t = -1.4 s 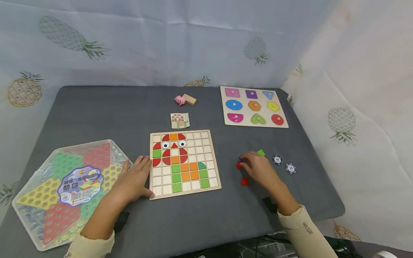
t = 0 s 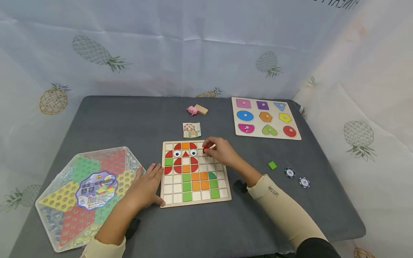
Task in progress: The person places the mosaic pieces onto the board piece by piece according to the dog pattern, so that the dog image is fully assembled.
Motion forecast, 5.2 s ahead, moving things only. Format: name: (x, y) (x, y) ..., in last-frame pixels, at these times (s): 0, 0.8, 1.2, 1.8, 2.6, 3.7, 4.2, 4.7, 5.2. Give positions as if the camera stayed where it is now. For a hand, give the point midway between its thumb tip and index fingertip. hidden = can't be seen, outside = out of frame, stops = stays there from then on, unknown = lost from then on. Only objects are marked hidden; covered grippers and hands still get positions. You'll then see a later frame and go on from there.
green square tile: (272, 165) (272, 165) (272, 165) (248, 162) (212, 159) (202, 160) stops
right hand: (203, 151) (199, 150) (198, 151) (254, 153) (210, 160) (200, 161) (200, 162) (201, 163) (246, 180)

